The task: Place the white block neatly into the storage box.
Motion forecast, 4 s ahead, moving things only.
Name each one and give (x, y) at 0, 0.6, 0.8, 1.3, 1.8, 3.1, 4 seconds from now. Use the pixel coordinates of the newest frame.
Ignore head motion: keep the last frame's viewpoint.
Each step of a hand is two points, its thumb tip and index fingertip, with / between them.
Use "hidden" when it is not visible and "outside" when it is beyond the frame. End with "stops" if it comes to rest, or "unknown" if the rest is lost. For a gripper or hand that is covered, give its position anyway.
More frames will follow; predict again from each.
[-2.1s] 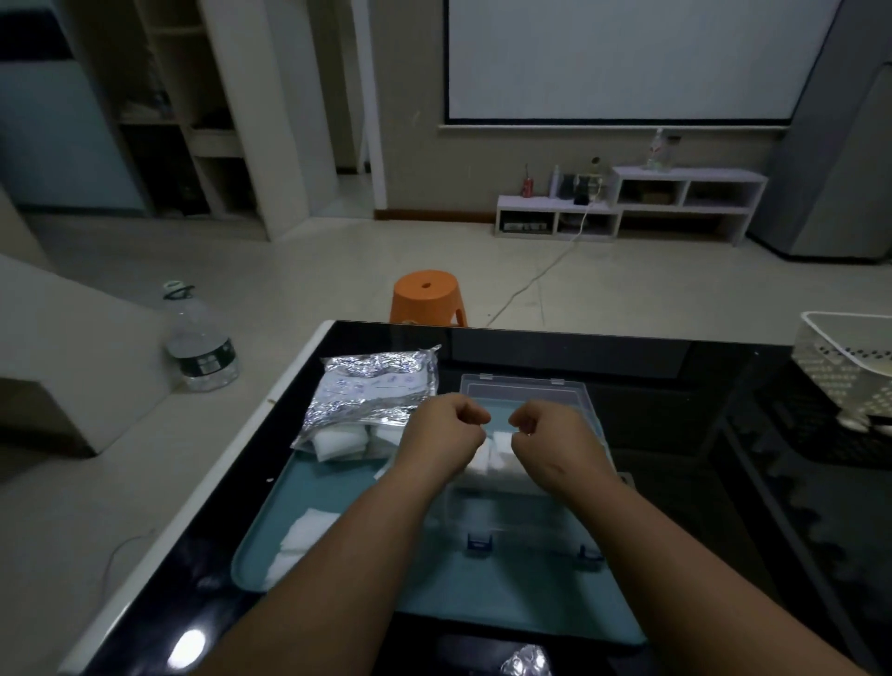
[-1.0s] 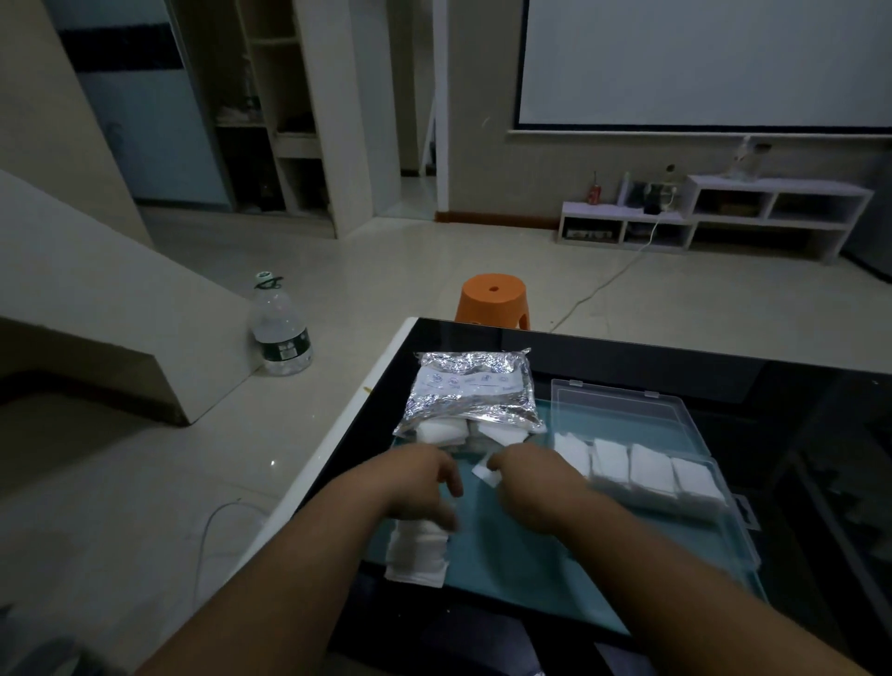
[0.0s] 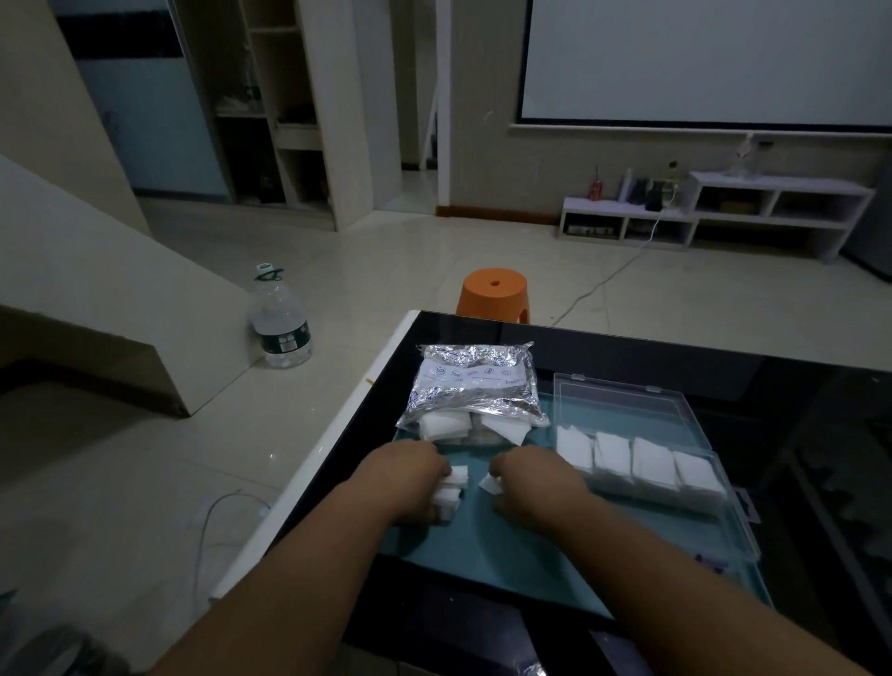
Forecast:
thick stack of white cotton pads: (446, 495) (464, 453) (501, 430) (564, 416) (595, 417) (594, 420) (593, 411)
single white cotton pad: (491, 482) (522, 436) (555, 413) (628, 408) (599, 421) (639, 397) hidden
left hand: (429, 511)/(434, 482) (469, 455)/(468, 443) (486, 433)/(500, 409) (556, 422)/(558, 390) (572, 429)/(587, 392) (580, 427)/(585, 409) (574, 423)/(575, 411)
right hand: (501, 487)/(498, 473) (525, 410)/(514, 404) (560, 419)/(557, 395) (634, 404)/(624, 396) (608, 412)/(608, 405) (635, 401)/(639, 400) (592, 428)/(603, 407)

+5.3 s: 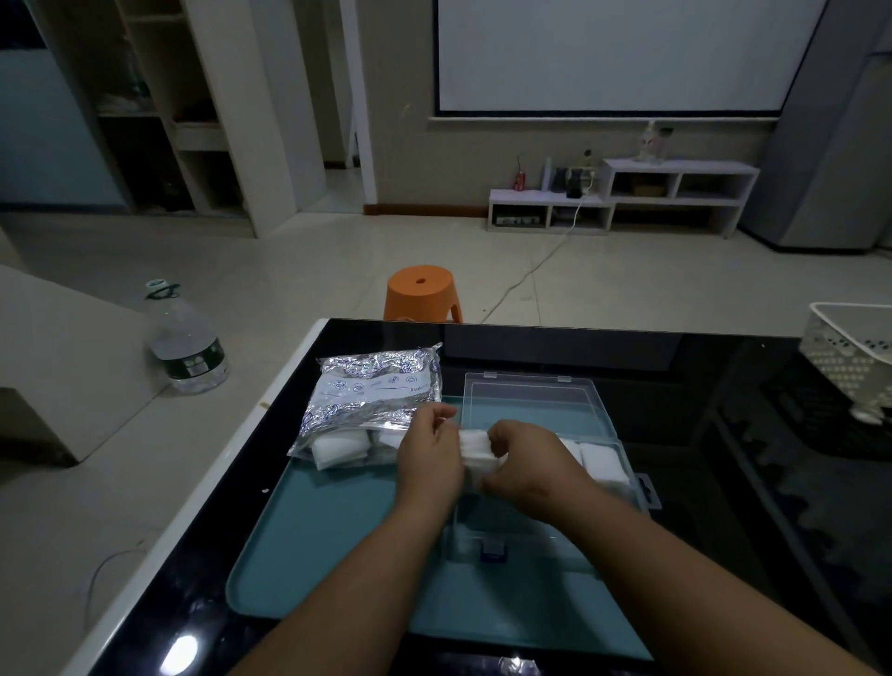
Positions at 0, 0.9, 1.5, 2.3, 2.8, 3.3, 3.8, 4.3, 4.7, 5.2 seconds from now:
thick stack of white cotton pads: (475, 452) (477, 445) (472, 446) (480, 413) (459, 412) (470, 435) (477, 431) (462, 419) (472, 428) (491, 444)
left hand: (451, 419)/(460, 412) (465, 415)/(471, 429) (452, 416)/(456, 425) (463, 409)/(449, 388) (464, 389)/(480, 389) (496, 424)/(492, 392) (504, 452)/(516, 405) (473, 411)/(476, 401) (472, 422)/(479, 419) (499, 442)/(497, 432)
right hand: (481, 477)/(482, 452) (471, 469)/(475, 420) (467, 462)/(470, 440) (485, 421)/(505, 400) (475, 419)/(497, 406) (461, 478)/(465, 359) (463, 467)/(464, 351) (489, 417)/(492, 358) (490, 424)/(505, 419) (516, 429)/(515, 438)

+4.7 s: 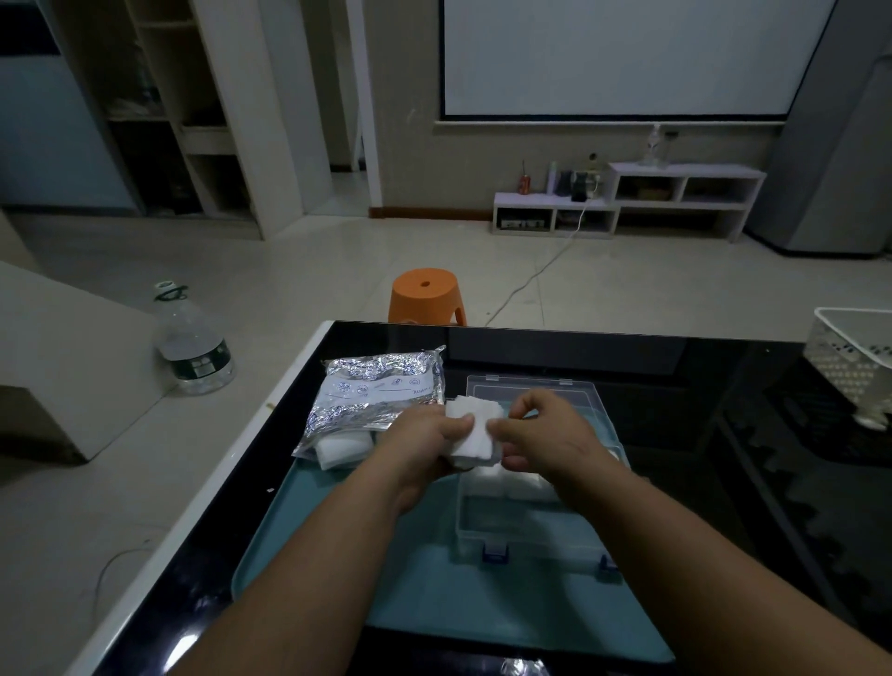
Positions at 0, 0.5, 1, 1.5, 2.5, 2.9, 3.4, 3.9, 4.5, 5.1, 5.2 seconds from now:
thick stack of white cotton pads: (474, 429) (492, 446) (486, 453) (479, 495) (484, 513) (488, 514) (489, 519) stops
left hand: (474, 424)/(481, 421) (500, 444)/(499, 434) (477, 443)/(476, 431) (466, 478)/(462, 465) (480, 519)/(480, 490) (479, 518)/(478, 492) (483, 522)/(481, 494) (457, 458)/(455, 454) (315, 422)/(317, 405) (327, 418)/(321, 427) (330, 418)/(321, 424)
right hand: (492, 426)/(506, 421) (517, 431)/(516, 440) (503, 456)/(516, 445) (499, 492)/(499, 487) (497, 524)/(484, 490) (491, 525)/(488, 489) (504, 522)/(491, 495) (500, 474)/(499, 458) (429, 391)/(434, 413) (433, 430)/(433, 419) (428, 413)/(430, 414)

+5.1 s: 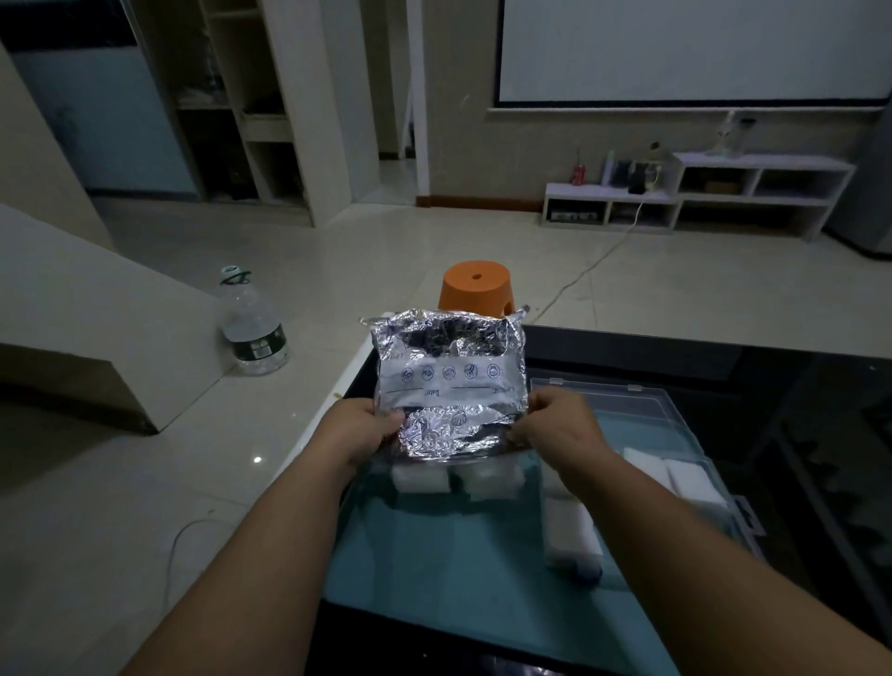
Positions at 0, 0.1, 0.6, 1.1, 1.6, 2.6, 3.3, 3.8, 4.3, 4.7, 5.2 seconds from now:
silver foil bag: (449, 383) (452, 381) (456, 366) (461, 366) (455, 379) (442, 381) stops
thin stack of white cotton pads: hidden hidden hidden hidden (463, 443) (468, 429) (472, 437) (475, 435) (468, 429) (470, 427) (483, 422)
uneven pile of white cotton pads: hidden hidden hidden (479, 456) (479, 456) (479, 456) (479, 456) (474, 475) (472, 476) (490, 500) (490, 500)
left hand: (404, 415)/(399, 424) (406, 415)/(399, 421) (398, 420)/(398, 418) (393, 401)/(380, 383) (381, 414)/(388, 388) (432, 422)/(447, 422) (449, 432)/(453, 419) (449, 425)/(460, 416) (443, 422)/(456, 411) (444, 421)/(457, 409) (463, 405)/(477, 400)
right hand: (512, 435)/(513, 424) (509, 418)/(511, 419) (519, 380)/(519, 407) (517, 390)/(529, 389) (523, 404)/(527, 382) (491, 438)/(495, 447) (512, 453)/(489, 448) (504, 470)/(484, 453) (492, 475)/(471, 448) (505, 461)/(478, 450) (536, 427)/(532, 441)

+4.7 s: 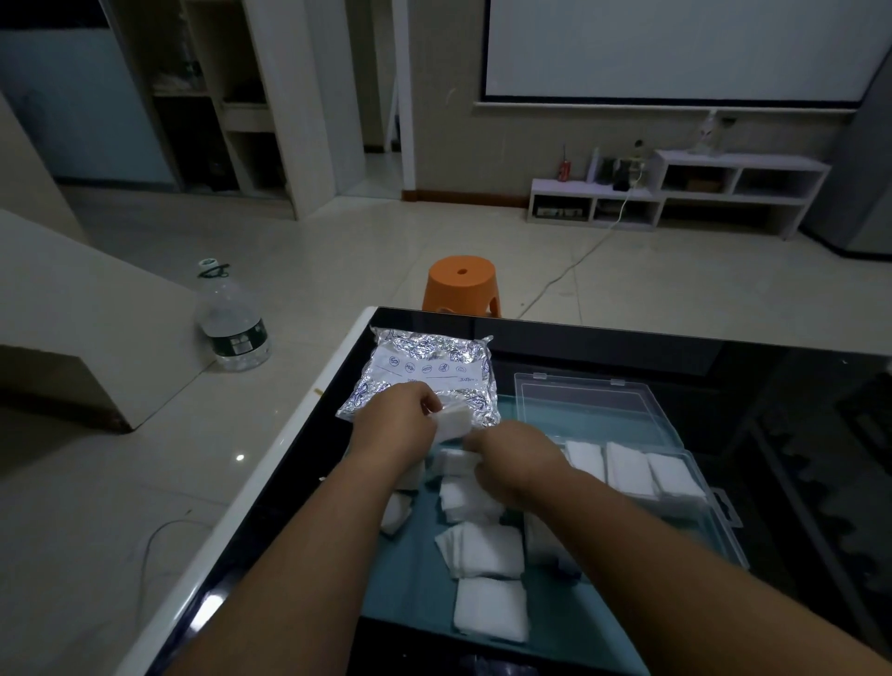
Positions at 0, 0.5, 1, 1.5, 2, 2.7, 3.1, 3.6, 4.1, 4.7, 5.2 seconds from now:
thin stack of white cotton pads: (452, 422) (465, 417) (531, 446) (547, 425) (581, 445) (550, 410) (538, 430) (558, 445) (532, 438) (565, 462) (555, 507)
left hand: (426, 416)/(439, 405) (444, 400)/(459, 395) (504, 426)/(516, 409) (522, 374)/(527, 390) (559, 421)/(555, 423) (567, 383)/(574, 390) (572, 435)/(558, 386) (581, 458)/(586, 400) (537, 415)/(552, 421) (551, 455)/(551, 442) (538, 494)/(540, 483)
right hand: (487, 456)/(460, 446) (518, 422)/(514, 435) (541, 458)/(552, 417) (556, 436)/(576, 408) (595, 443)/(606, 429) (571, 433)/(584, 408) (542, 473)/(555, 365) (543, 489)/(557, 351) (576, 446)/(579, 362) (580, 474)/(592, 459) (576, 515)/(569, 519)

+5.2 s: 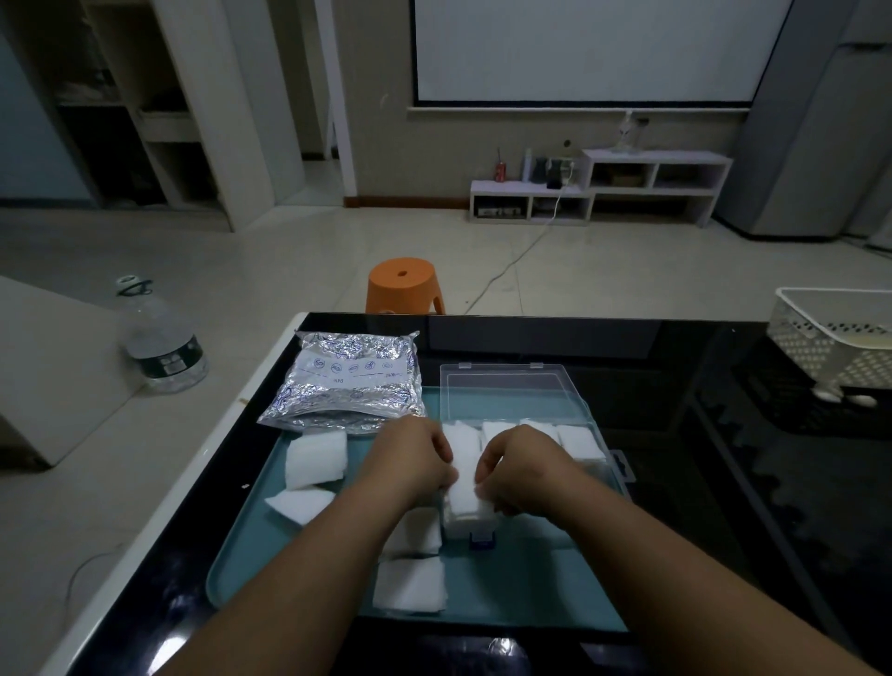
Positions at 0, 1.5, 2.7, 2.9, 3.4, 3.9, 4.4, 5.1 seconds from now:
fanned pile of white cotton pads: (415, 532) (415, 532) (415, 532) (415, 532) (391, 532) (389, 524) stops
uneven pile of white cotton pads: (406, 486) (406, 486) (402, 483) (399, 471) (401, 468) (396, 433) (400, 409) (429, 418)
left hand: (452, 473)/(452, 462) (417, 460)/(434, 449) (388, 484)/(405, 459) (387, 475)/(395, 455) (382, 472)/(387, 470) (373, 439)/(385, 425) (386, 428)/(402, 401) (429, 419)/(431, 415)
right hand: (487, 489)/(480, 492) (475, 479)/(468, 459) (411, 529)/(409, 496) (411, 516)/(406, 484) (407, 532)/(415, 500) (399, 507)/(404, 486) (449, 422)/(458, 433) (442, 409)/(459, 402)

